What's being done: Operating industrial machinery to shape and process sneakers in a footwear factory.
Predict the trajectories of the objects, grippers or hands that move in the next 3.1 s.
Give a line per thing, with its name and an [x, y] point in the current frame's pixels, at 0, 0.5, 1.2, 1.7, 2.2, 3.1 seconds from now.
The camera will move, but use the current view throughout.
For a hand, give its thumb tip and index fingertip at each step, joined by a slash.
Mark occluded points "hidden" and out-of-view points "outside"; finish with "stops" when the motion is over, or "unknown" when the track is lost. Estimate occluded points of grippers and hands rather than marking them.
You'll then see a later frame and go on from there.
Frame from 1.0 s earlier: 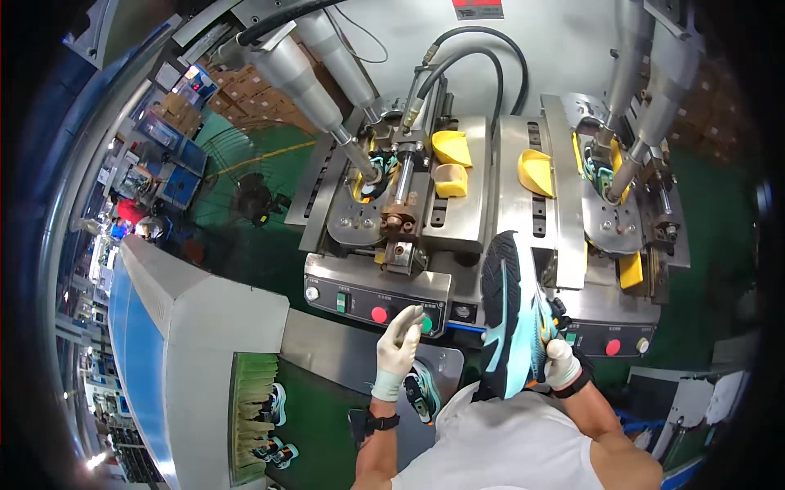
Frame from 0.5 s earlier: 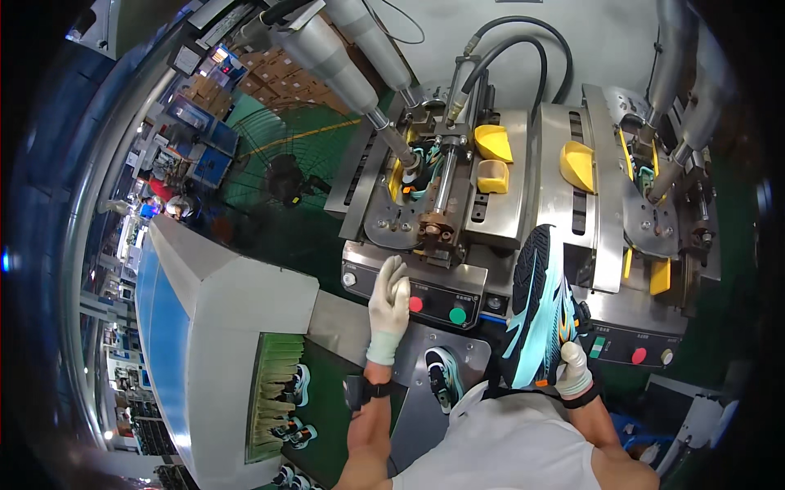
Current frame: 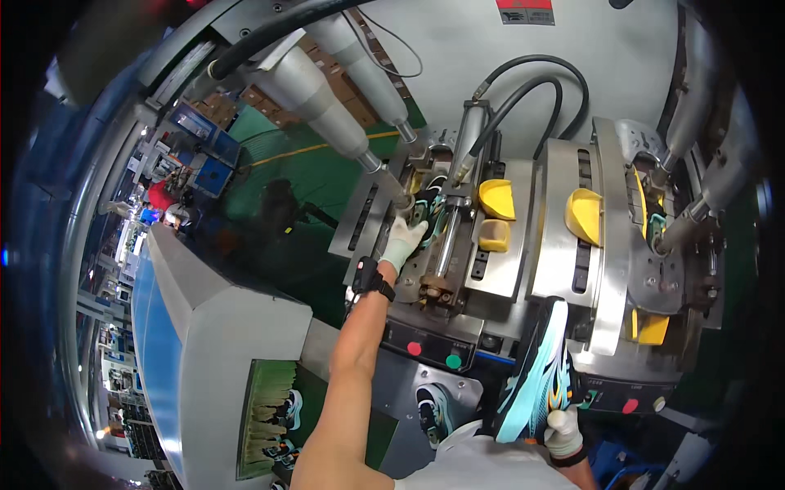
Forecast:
black and turquoise sneaker: [540, 371] [528, 351] [437, 207] [404, 228] [400, 240] hidden
black and turquoise sneaker: [426, 206] [407, 224] [363, 424] [400, 427] [422, 410] [547, 479]
black and turquoise sneaker: [434, 414] [434, 414] [434, 414] [434, 414] [434, 414] [566, 485]
left hand: [416, 229]/[396, 214] [401, 229]/[396, 227] [389, 440]/[371, 428] [431, 434]/[412, 428] [449, 419]/[423, 411] [514, 479]/[527, 451]
right hand: [548, 418]/[532, 375] [535, 383]/[542, 343] [441, 194]/[442, 198] [390, 237]/[398, 224] [461, 391]/[465, 362] outside/[574, 478]

